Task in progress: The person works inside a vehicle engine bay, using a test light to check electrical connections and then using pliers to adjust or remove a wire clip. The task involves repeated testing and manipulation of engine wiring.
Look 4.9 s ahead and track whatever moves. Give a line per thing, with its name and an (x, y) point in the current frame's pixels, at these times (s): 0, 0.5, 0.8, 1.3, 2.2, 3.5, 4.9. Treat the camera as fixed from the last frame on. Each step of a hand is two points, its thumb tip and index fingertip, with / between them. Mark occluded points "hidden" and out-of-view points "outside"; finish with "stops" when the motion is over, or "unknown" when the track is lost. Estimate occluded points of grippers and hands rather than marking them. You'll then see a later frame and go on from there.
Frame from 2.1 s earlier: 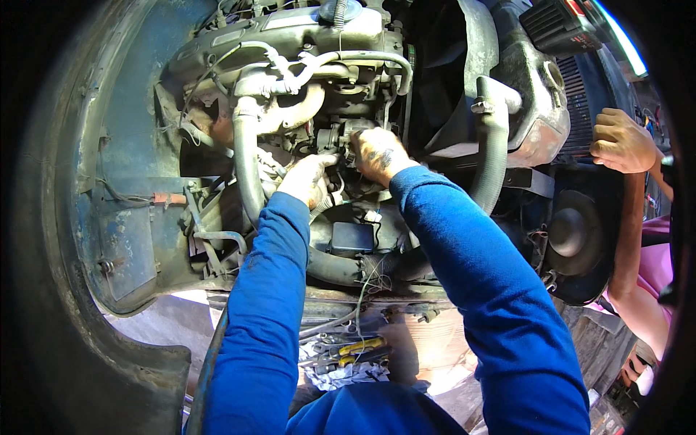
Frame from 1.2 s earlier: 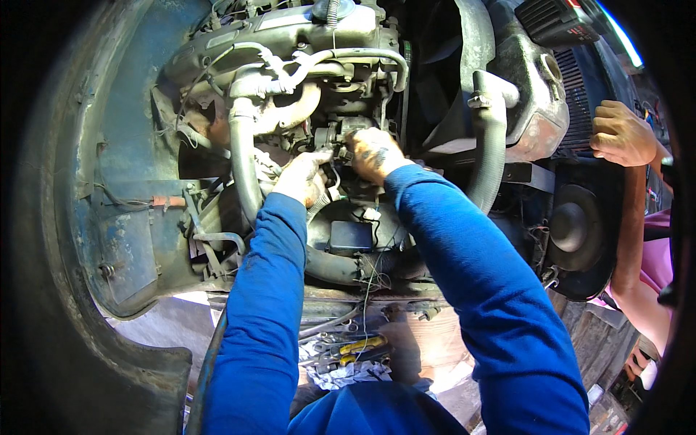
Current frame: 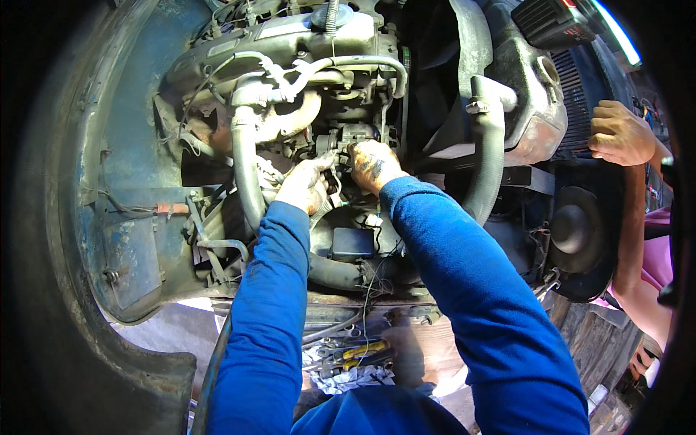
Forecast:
right hand: (359, 167)/(357, 160) (358, 162)/(356, 155) (356, 167)/(353, 158) (356, 165)/(358, 154) (352, 158)/(351, 149) (348, 148)/(348, 148) (390, 357)/(377, 348)

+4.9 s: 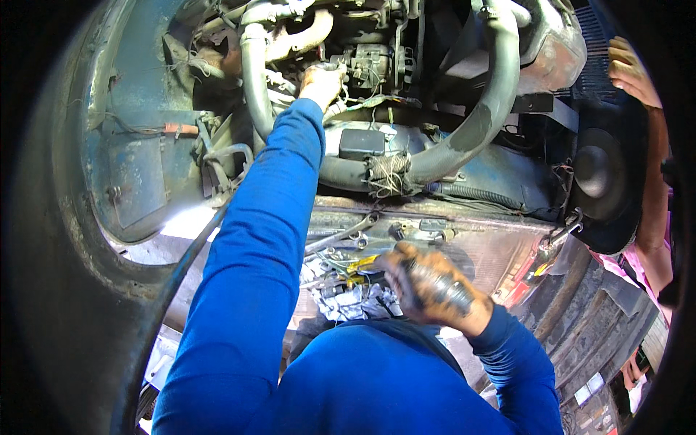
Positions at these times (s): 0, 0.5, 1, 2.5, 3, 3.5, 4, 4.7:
yellow-handled long-nose pliers: (357, 272) (358, 281) (359, 289) (349, 102) stops
left hand: (342, 75)/(340, 73) (339, 66)/(340, 67) (331, 75)/(335, 68) (347, 71)/(353, 66) stops
right hand: (398, 275)/(384, 263) (369, 290)/(351, 264) (379, 302)/(367, 277) (365, 84)/(330, 95) (368, 88)/(332, 97) stops

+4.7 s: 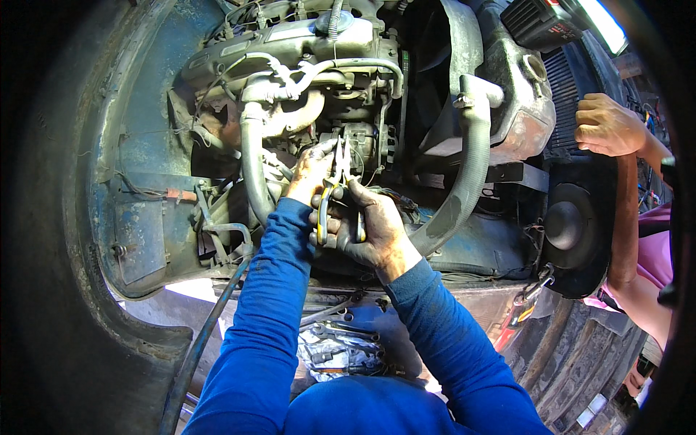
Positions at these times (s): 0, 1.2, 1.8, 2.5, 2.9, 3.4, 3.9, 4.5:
yellow-handled long-nose pliers: (340, 192) (338, 190) (340, 191) (363, 275) (364, 364) (358, 352) (365, 362) (365, 362)
left hand: (335, 154)/(340, 144) (337, 151)/(342, 142) (338, 152)/(343, 145) (339, 152)/(339, 151) (335, 159)/(336, 156) (333, 155)/(326, 152) (317, 271)/(314, 258) (279, 382)/(274, 376)
right hand: (356, 178)/(326, 187) (354, 176)/(324, 183) (355, 178)/(327, 184) (378, 295)/(359, 292) (384, 373)/(379, 360) (372, 367)/(365, 355) (406, 348)/(408, 336) (404, 359)/(403, 353)

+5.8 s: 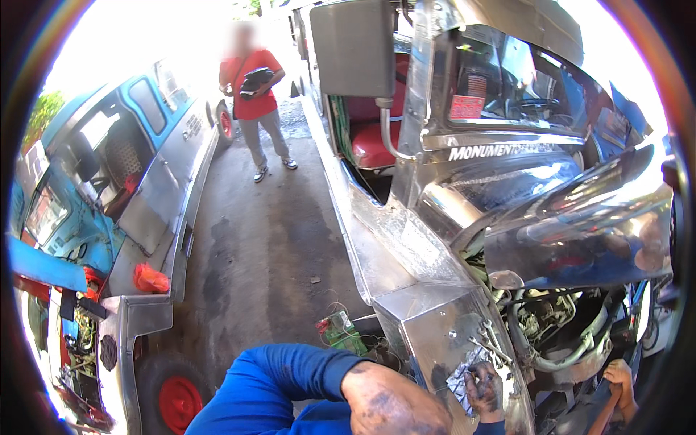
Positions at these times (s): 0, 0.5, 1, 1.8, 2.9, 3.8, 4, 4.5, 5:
left hand: outside outside outside (300, 418)/(298, 398) (80, 392)/(77, 382) (372, 419)/(377, 392) (414, 402)/(424, 377) (462, 383)/(466, 372) (521, 332)/(523, 323)
right hand: (470, 376)/(474, 372) (455, 362)/(459, 353) (448, 363)/(452, 353) unknown

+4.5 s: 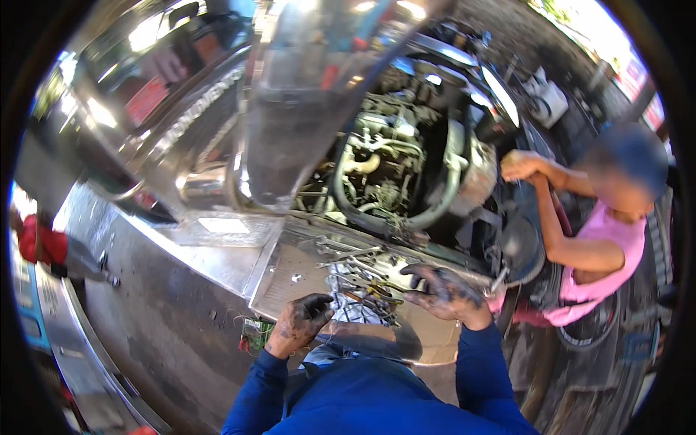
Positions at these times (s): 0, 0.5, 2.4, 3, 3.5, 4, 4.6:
left hand: (334, 315)/(332, 300) (369, 213)/(366, 203) (360, 219)/(369, 218) (373, 221)/(374, 222) (374, 219)/(374, 220) (390, 211)/(387, 213) (392, 209)/(385, 211)
right hand: (409, 299)/(410, 273) (445, 252)/(452, 239) (397, 222)/(400, 218) (401, 217)/(403, 214) (400, 217)/(400, 213) (398, 210)/(399, 209) (400, 208)/(399, 209)

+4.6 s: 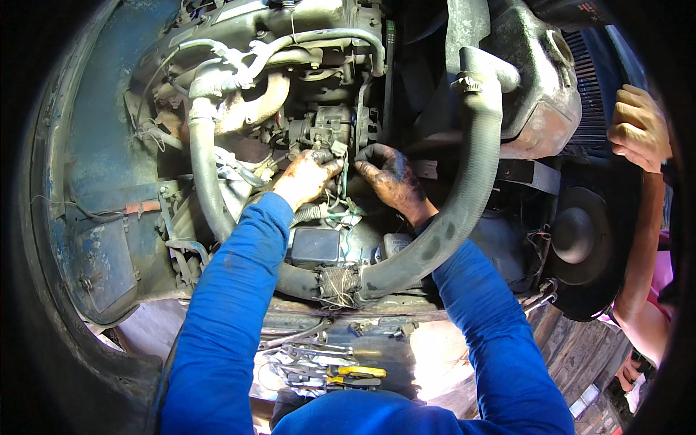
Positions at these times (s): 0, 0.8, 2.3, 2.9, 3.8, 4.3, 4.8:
white wire connector with green wires: (339, 148) (347, 153) (355, 147) (330, 157) (349, 159) stops
left hand: (344, 167)/(336, 164) (349, 169)/(346, 166) (356, 168)/(342, 174) (326, 174)/(329, 174) (320, 167)/(325, 166) stops
right hand: (360, 165)/(360, 161) (361, 163)/(364, 159) (363, 161)/(369, 153) (364, 157)/(376, 144) (360, 190)/(352, 179) stops

